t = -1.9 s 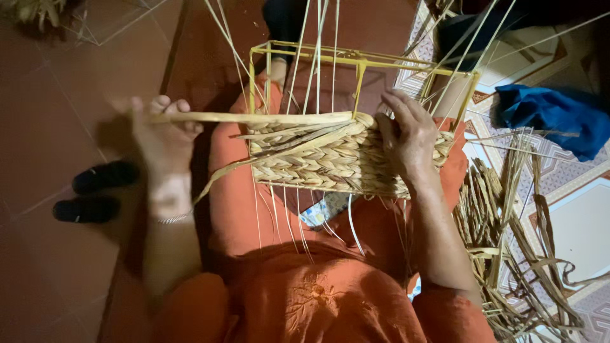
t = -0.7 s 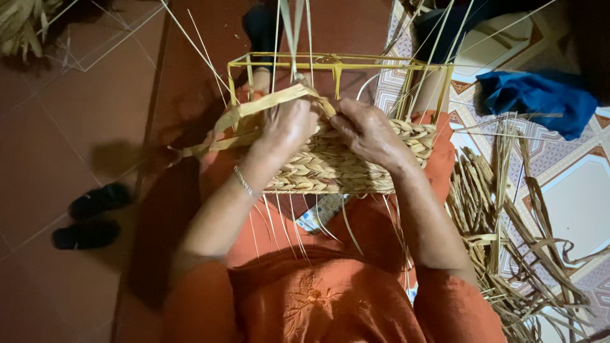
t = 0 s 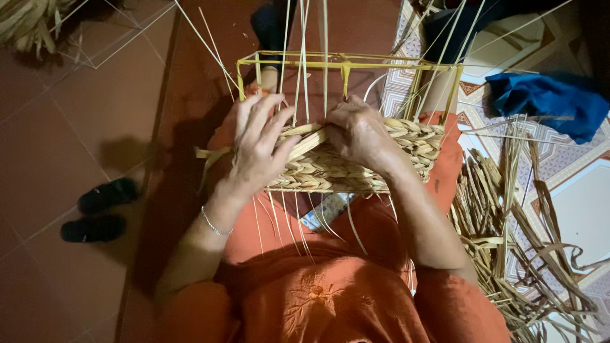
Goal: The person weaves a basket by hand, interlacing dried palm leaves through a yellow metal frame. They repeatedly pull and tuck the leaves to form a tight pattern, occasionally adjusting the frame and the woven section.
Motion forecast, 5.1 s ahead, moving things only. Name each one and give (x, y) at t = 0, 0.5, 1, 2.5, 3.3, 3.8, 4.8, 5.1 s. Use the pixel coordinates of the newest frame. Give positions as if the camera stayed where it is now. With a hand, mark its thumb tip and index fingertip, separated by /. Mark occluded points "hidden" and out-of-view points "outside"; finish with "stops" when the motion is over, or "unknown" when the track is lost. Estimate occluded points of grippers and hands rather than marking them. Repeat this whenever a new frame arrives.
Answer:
woven basket on yellow metal frame: (343, 141) (346, 136) (346, 136) (349, 134) (347, 132) (350, 130) stops
dried palm leaf strand: (295, 148) (286, 144) (231, 94) (268, 147) (263, 70) (256, 102) (259, 113) (254, 118)
left hand: (301, 136)/(292, 115) (268, 154)/(259, 152) (282, 123)/(285, 124) (243, 143)/(248, 123) (290, 114)/(295, 103) (246, 106)/(268, 115) (268, 157)/(241, 131) (267, 129)/(266, 128)
right hand: (331, 123)/(329, 129) (324, 106)/(317, 105) (323, 114)/(327, 118) (317, 99)/(321, 88) (313, 112)/(319, 114) (309, 110)/(315, 110) (298, 104)/(308, 72) (289, 131)/(279, 111)

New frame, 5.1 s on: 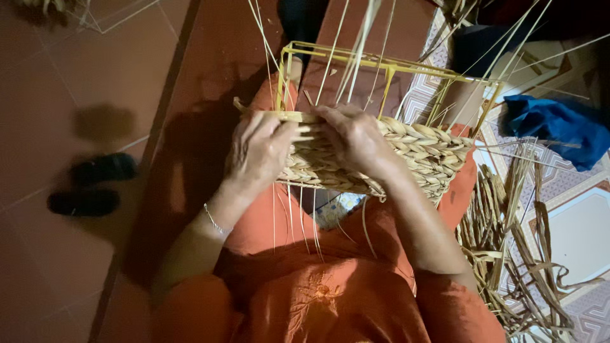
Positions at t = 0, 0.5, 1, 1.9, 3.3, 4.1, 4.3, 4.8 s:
dried palm leaf strand: (286, 117) (277, 87) (260, 99) (289, 139) (279, 136) (263, 127) (224, 82) (240, 50)
left hand: (296, 130)/(295, 129) (306, 121)/(311, 109) (268, 105)/(281, 114) (268, 149)/(264, 139) (272, 114)/(268, 94) (262, 127)/(249, 125) (259, 116)/(252, 116) (283, 101)/(285, 98)
right hand: (319, 135)/(314, 114) (337, 115)/(332, 121) (327, 113)/(332, 115) (322, 105)/(326, 85) (307, 121)/(298, 117) (293, 125)/(288, 115) (295, 113)/(299, 109) (312, 100)/(305, 88)

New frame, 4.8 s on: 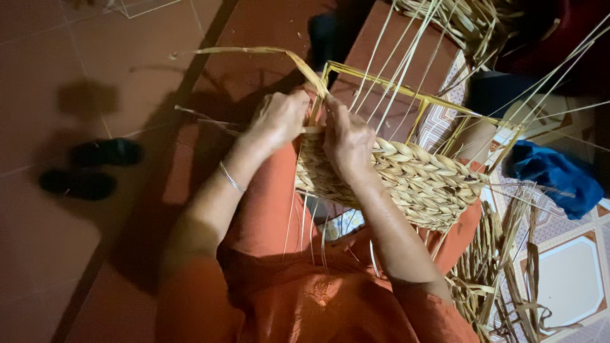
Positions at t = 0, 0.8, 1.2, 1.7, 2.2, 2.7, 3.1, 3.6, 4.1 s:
woven basket on yellow metal frame: (396, 160) (383, 159) (379, 156) (374, 146) (380, 153) (379, 156) (382, 153) (385, 156) (391, 157)
dried palm leaf strand: (272, 51) (391, 54) (399, 54) (394, 45) (404, 47) (404, 51) (344, 76) (175, 144) (350, 163)
left hand: (303, 107)/(305, 104) (295, 87)/(294, 75) (285, 132)/(290, 130) (287, 129)/(291, 123) (285, 114)/(229, 83) (299, 108)/(302, 89) (263, 96)/(269, 97) (181, 123)/(219, 132) (309, 172)/(297, 157)
right hand: (334, 111)/(330, 98) (324, 129)/(319, 107) (320, 129)/(316, 118) (323, 130)/(317, 114) (313, 134)/(311, 118) (308, 134)/(308, 124) (331, 130)/(328, 116) (347, 150)/(340, 146) (343, 140)/(343, 141)

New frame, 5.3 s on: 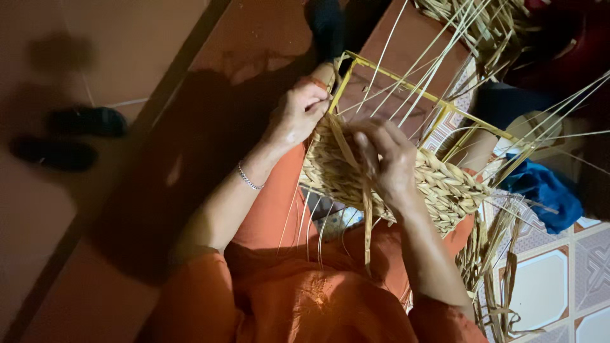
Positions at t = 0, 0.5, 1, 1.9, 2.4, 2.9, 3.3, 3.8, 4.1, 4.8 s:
woven basket on yellow metal frame: (400, 160) (397, 162) (401, 162) (403, 162) (399, 165) (395, 170) (398, 166) (408, 171) (378, 157) (420, 174)
dried palm leaf strand: (360, 176) (368, 179) (370, 181) (363, 182) (381, 175) (342, 179) (335, 186) (327, 188) (330, 194) (375, 190)
left hand: (326, 104)/(325, 95) (338, 118)/(342, 117) (332, 109)/(329, 87) (331, 107)/(333, 92) (324, 96)/(321, 96) (322, 110)/(317, 113) (324, 114)/(323, 118) (316, 121)/(310, 127) (322, 125)/(316, 128) (333, 139)/(349, 127)
right hand: (353, 135)/(352, 130) (353, 110)/(361, 99) (357, 110)/(351, 89) (400, 169)/(397, 168) (416, 185)/(424, 187) (459, 204)/(475, 214) (461, 199)/(465, 213) (470, 205)/(473, 211) (483, 241)/(487, 243) (498, 224)/(504, 220)

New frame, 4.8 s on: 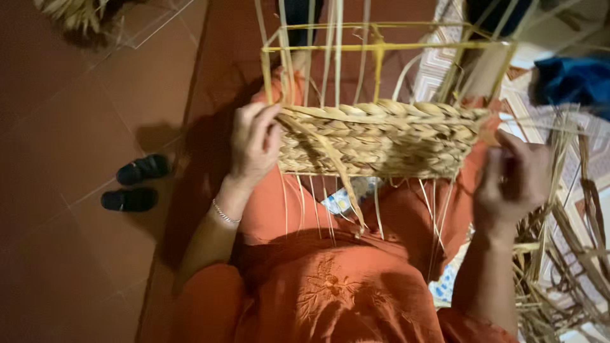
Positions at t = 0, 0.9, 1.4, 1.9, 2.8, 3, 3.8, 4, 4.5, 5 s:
woven basket on yellow metal frame: (376, 124) (385, 117) (383, 114) (390, 113) (385, 116) (387, 115) stops
dried palm leaf strand: (334, 157) (309, 191) (348, 118) (343, 87) (348, 145) (345, 144) (437, 105) (424, 99) (396, 102) (344, 127)
left hand: (274, 122)/(275, 105) (270, 118)/(275, 109) (286, 101)/(291, 85) (302, 106)/(310, 76) (296, 107)/(290, 105) (296, 92)/(294, 86) (305, 119)/(322, 88) (328, 132)/(322, 113) (315, 103)/(313, 101) (313, 90)/(309, 66)
right hand: (492, 148)/(497, 141) (303, 96)/(306, 96) (331, 98)/(318, 96) (361, 87)/(350, 76) (343, 100)/(362, 99) (347, 108)/(355, 105) (359, 105)/(358, 101) (361, 92)/(362, 94) (362, 106)/(370, 94) (348, 121)/(364, 110)

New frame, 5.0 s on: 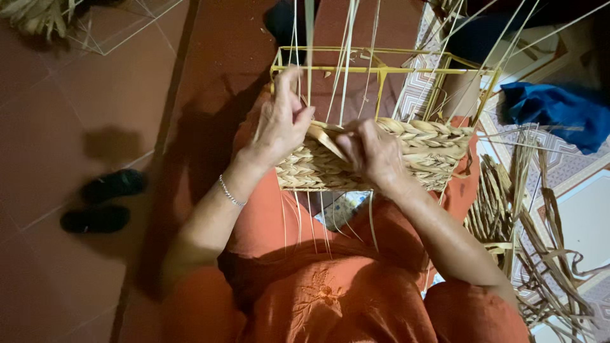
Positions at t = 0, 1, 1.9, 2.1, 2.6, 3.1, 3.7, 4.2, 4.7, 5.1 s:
woven basket on yellow metal frame: (376, 135) (370, 140) (372, 140) (373, 140) (373, 142) (371, 142) (369, 142) (372, 143) (371, 142) (362, 148)
dried palm leaf strand: (334, 145) (382, 124) (392, 134) (394, 140) (395, 135) (398, 138) (396, 136) (409, 125) (411, 133) (391, 151)
left hand: (303, 110)/(298, 88) (324, 121)/(325, 126) (328, 111)/(335, 104) (331, 119)/(337, 114) (351, 137)/(342, 132) (331, 134)/(330, 135) (341, 112)/(350, 105) (352, 146)/(348, 137) (348, 136)/(350, 131) (349, 118)/(346, 113)
right hand: (337, 139)/(352, 129) (373, 122)/(381, 119) (373, 161)/(381, 143) (389, 160)/(383, 143) (394, 130)/(392, 123) (358, 125)/(375, 121) (395, 152)/(389, 135) (389, 120)/(399, 116) (373, 124)/(400, 127) (422, 163)/(429, 152)

